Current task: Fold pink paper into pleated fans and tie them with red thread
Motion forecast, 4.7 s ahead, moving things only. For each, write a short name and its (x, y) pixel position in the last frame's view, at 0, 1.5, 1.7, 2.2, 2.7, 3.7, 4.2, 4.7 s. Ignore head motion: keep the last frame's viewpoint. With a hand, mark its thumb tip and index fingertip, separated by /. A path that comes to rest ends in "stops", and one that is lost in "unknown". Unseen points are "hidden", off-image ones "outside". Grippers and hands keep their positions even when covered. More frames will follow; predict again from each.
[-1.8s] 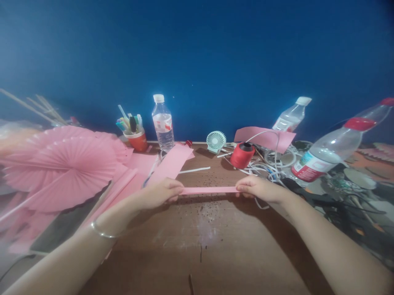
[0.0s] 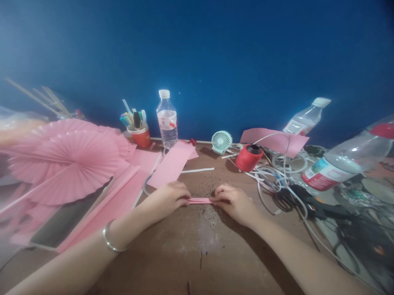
left hand: (190, 200)/(191, 202) (193, 199)/(194, 197) (203, 201)/(202, 203) (201, 203)/(197, 205) (200, 204)/(196, 206) (184, 199)/(185, 202) (170, 194)/(168, 202) (189, 203)/(193, 206)

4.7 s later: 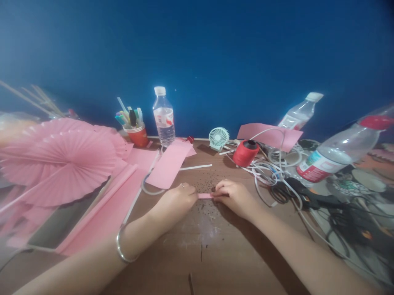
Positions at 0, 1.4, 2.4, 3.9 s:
pleated pink paper strip: (206, 196) (210, 170) (219, 177) (215, 187)
left hand: (188, 199)/(192, 202) (202, 183)/(200, 180) (212, 184)/(213, 194) (206, 183)/(207, 186)
right hand: (213, 198)/(210, 199) (239, 169)/(237, 177) (241, 153)/(238, 170) (222, 196)/(218, 190)

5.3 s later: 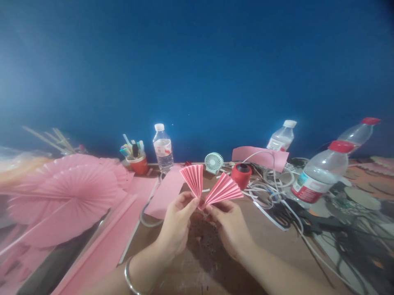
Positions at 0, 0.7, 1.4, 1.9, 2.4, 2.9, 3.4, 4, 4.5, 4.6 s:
pleated pink paper strip: (203, 202) (205, 189) (205, 191) (206, 192) (218, 212) (217, 205) (202, 198) (204, 209) (203, 204) (202, 200)
left hand: (199, 199)/(200, 200) (204, 206)/(205, 203) (205, 209)/(207, 206) (205, 211)/(207, 206) (218, 246)/(218, 242) (216, 228)/(214, 227) (209, 212)/(207, 211) (201, 211)/(202, 213) (203, 205)/(201, 203) (200, 202)/(198, 197)
right hand: (207, 207)/(206, 206) (206, 206)/(205, 204) (206, 208)/(200, 203) (207, 206)/(201, 205) (225, 223)/(203, 209) (216, 204)/(212, 205) (214, 194)/(215, 193) (213, 221)/(211, 207) (206, 210)/(210, 200) (205, 205)/(207, 198)

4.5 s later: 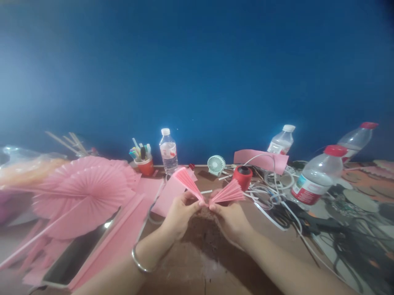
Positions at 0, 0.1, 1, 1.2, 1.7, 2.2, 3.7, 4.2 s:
pleated pink paper strip: (206, 202) (205, 198) (202, 190) (201, 193) (211, 199) (213, 197) (214, 200) (215, 200)
left hand: (206, 203)/(205, 201) (204, 200)/(202, 196) (205, 209)/(206, 202) (205, 211)/(207, 205) (204, 218)/(207, 213) (202, 214)/(206, 221) (204, 210)/(203, 221) (204, 213)/(207, 220)
right hand: (210, 207)/(213, 198) (208, 203)/(210, 197) (205, 205)/(205, 204) (204, 206)/(204, 205) (202, 212)/(203, 214) (217, 205)/(211, 184) (216, 199)/(213, 196) (215, 200)/(214, 197)

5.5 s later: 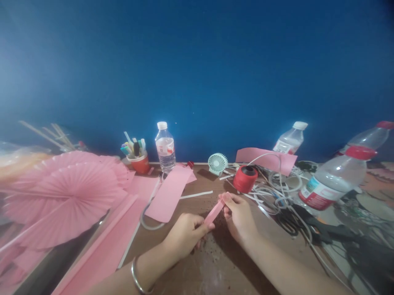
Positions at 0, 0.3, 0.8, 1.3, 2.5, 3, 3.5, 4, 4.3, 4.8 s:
pleated pink paper strip: (215, 211) (215, 211) (213, 213) (220, 210) (205, 200) (201, 198) (196, 199) (204, 211) stops
left hand: (212, 222)/(203, 240) (213, 221)/(200, 240) (211, 223)/(203, 236) (210, 220)/(210, 236) (206, 210)/(205, 204) (190, 196)/(190, 192) (193, 198)/(189, 194) (201, 209)/(200, 210) (202, 208)/(201, 210) (205, 210)/(202, 207)
right hand: (223, 194)/(221, 197) (223, 194)/(220, 198) (221, 197)/(218, 199) (209, 213)/(214, 227) (215, 199)/(215, 201) (218, 200)/(220, 197) (212, 209)/(216, 202) (208, 211)/(204, 214) (206, 214)/(208, 225) (205, 211)/(208, 227)

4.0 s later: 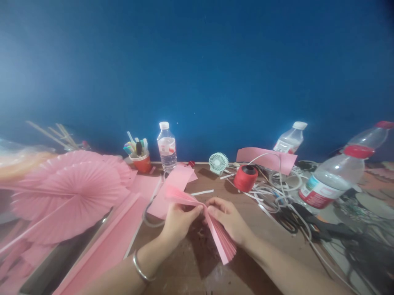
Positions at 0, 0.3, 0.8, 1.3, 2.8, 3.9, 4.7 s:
pleated pink paper strip: (205, 209) (208, 211) (207, 210) (206, 209) (213, 220) (218, 225) (210, 218)
left hand: (202, 206)/(201, 208) (203, 206)/(202, 207) (206, 207)/(203, 205) (205, 215)/(206, 217) (205, 208)/(204, 208) (203, 205)/(201, 203) (211, 220)/(212, 218)
right hand: (209, 208)/(205, 211) (207, 212)/(209, 222) (206, 209)/(208, 225) (210, 212)/(210, 225) (209, 214)/(205, 212) (210, 207)/(207, 210) (214, 199)/(216, 210)

